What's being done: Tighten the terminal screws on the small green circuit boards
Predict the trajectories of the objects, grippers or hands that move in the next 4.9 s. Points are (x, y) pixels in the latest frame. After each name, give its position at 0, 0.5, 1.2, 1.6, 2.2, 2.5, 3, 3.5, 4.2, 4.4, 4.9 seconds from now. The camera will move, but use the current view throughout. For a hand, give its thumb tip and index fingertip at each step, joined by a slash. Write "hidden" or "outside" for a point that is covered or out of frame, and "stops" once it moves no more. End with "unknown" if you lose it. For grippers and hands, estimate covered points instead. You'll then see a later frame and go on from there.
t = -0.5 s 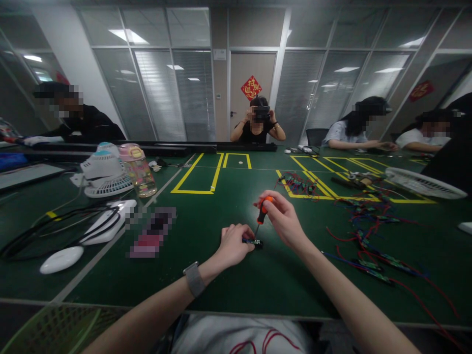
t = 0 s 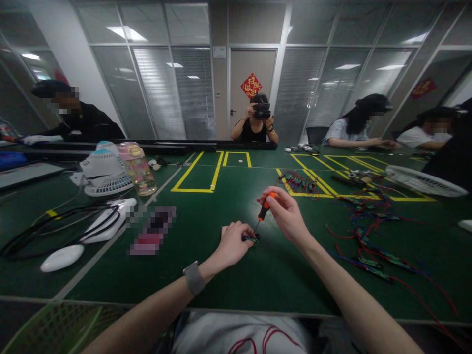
orange and black screwdriver: (263, 213) (264, 213) (264, 214) (264, 211) (261, 212) (262, 212) (261, 212) (262, 211) (264, 209) (268, 208) (277, 200)
left hand: (251, 242)/(254, 240) (250, 243)/(254, 240) (254, 243)/(253, 241) (254, 239)/(254, 237) (253, 244)/(253, 238) (247, 244)/(252, 237) (244, 240)/(252, 235) (245, 240)/(252, 235) (253, 238)/(253, 236) (254, 235)/(250, 235) (251, 264)/(251, 259)
right hand: (267, 199)/(264, 193) (267, 199)/(266, 193) (268, 197)/(265, 193) (269, 197)/(266, 186) (263, 204)/(261, 188) (264, 203)/(262, 187) (263, 203)/(262, 188) (266, 201)/(265, 187) (267, 199)/(267, 186) (272, 196)/(272, 183) (282, 190)/(283, 177)

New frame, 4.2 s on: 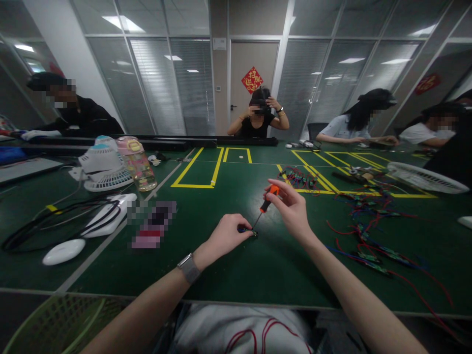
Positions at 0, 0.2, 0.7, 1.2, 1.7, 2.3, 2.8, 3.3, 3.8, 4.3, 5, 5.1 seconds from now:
orange and black screwdriver: (265, 205) (270, 203) (278, 195) (269, 218) (266, 224) (266, 220) (266, 219) (268, 216) (266, 219) (266, 224) stops
left hand: (254, 233)/(254, 231) (255, 230)/(251, 230) (251, 259)/(251, 254) (252, 241)/(252, 243) (244, 233)/(248, 234) (245, 230)/(247, 232) (239, 239)/(240, 231) (244, 225)/(243, 221) (248, 229)/(251, 228) (247, 234)/(249, 234) (243, 235)/(249, 234) (243, 235)/(248, 234)
right hand: (269, 195)/(269, 181) (274, 191)/(274, 178) (284, 186)/(285, 172) (253, 222)/(252, 217) (257, 235)/(255, 231) (259, 226)/(256, 225) (259, 225)/(256, 223) (259, 219)/(256, 220) (255, 225)/(252, 227) (256, 239)/(252, 230) (257, 234)/(251, 231) (257, 234)/(251, 231)

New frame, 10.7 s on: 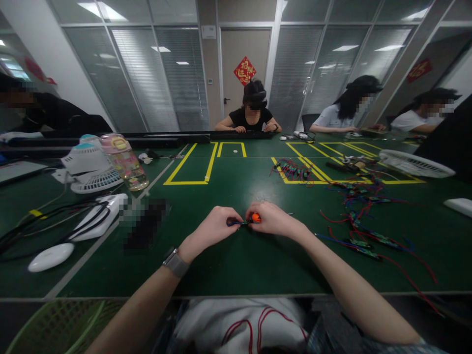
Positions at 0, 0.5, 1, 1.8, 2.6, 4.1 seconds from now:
orange and black screwdriver: (257, 217) (252, 222) (261, 211) (335, 182) (336, 221) (347, 228)
small green circuit board: (243, 222) (236, 222) (239, 220) (250, 210) (282, 157) (283, 155)
left hand: (239, 225)/(244, 224) (234, 221)/(239, 222) (235, 221)/(240, 222) (245, 212)/(248, 211) (273, 162)/(271, 160) (341, 173)/(342, 174)
right hand: (252, 225)/(247, 222) (243, 228)/(239, 226) (253, 216)/(250, 217) (321, 168)/(310, 178) (367, 210)/(350, 227) (366, 204)/(358, 225)

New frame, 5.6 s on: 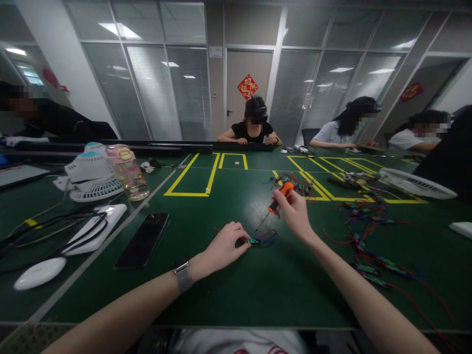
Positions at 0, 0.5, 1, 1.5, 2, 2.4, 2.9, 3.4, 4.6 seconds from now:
orange and black screwdriver: (274, 205) (267, 212) (266, 212) (266, 213) (267, 211) (265, 213) (255, 215) (219, 203) (237, 217)
small green circuit board: (253, 241) (254, 241) (254, 242) (255, 242) (254, 242) (255, 242) (253, 242) (249, 241) (244, 246)
left hand: (250, 245)/(251, 244) (250, 245)/(251, 245) (250, 245)/(251, 245) (250, 245)/(251, 245) (250, 245)/(251, 245) (249, 246)/(250, 245) (247, 221)/(257, 199) (223, 200)/(209, 183) (242, 219)/(233, 194)
right hand: (273, 191)/(274, 199) (260, 203)/(265, 205) (259, 203)/(265, 206) (258, 205)/(264, 207) (259, 204)/(265, 206) (258, 205)/(263, 206) (246, 220)/(247, 208) (254, 248)/(251, 239) (249, 251)/(247, 247)

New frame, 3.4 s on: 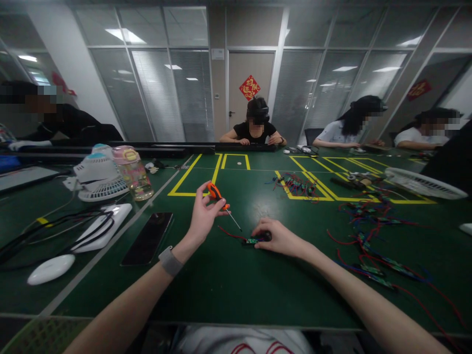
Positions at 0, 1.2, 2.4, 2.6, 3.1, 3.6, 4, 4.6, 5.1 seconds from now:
orange and black screwdriver: (221, 203) (239, 216) (250, 222) (249, 221) (242, 219) (248, 220) stops
left hand: (225, 200)/(212, 183) (244, 218)/(235, 193) (250, 216)/(260, 203) (249, 214)/(258, 203) (243, 211)/(248, 200) (248, 206)/(259, 199) (252, 209)/(259, 203) (247, 207)/(253, 203) (249, 209)/(256, 205)
right hand: (257, 247)/(253, 239) (251, 250)/(249, 246) stops

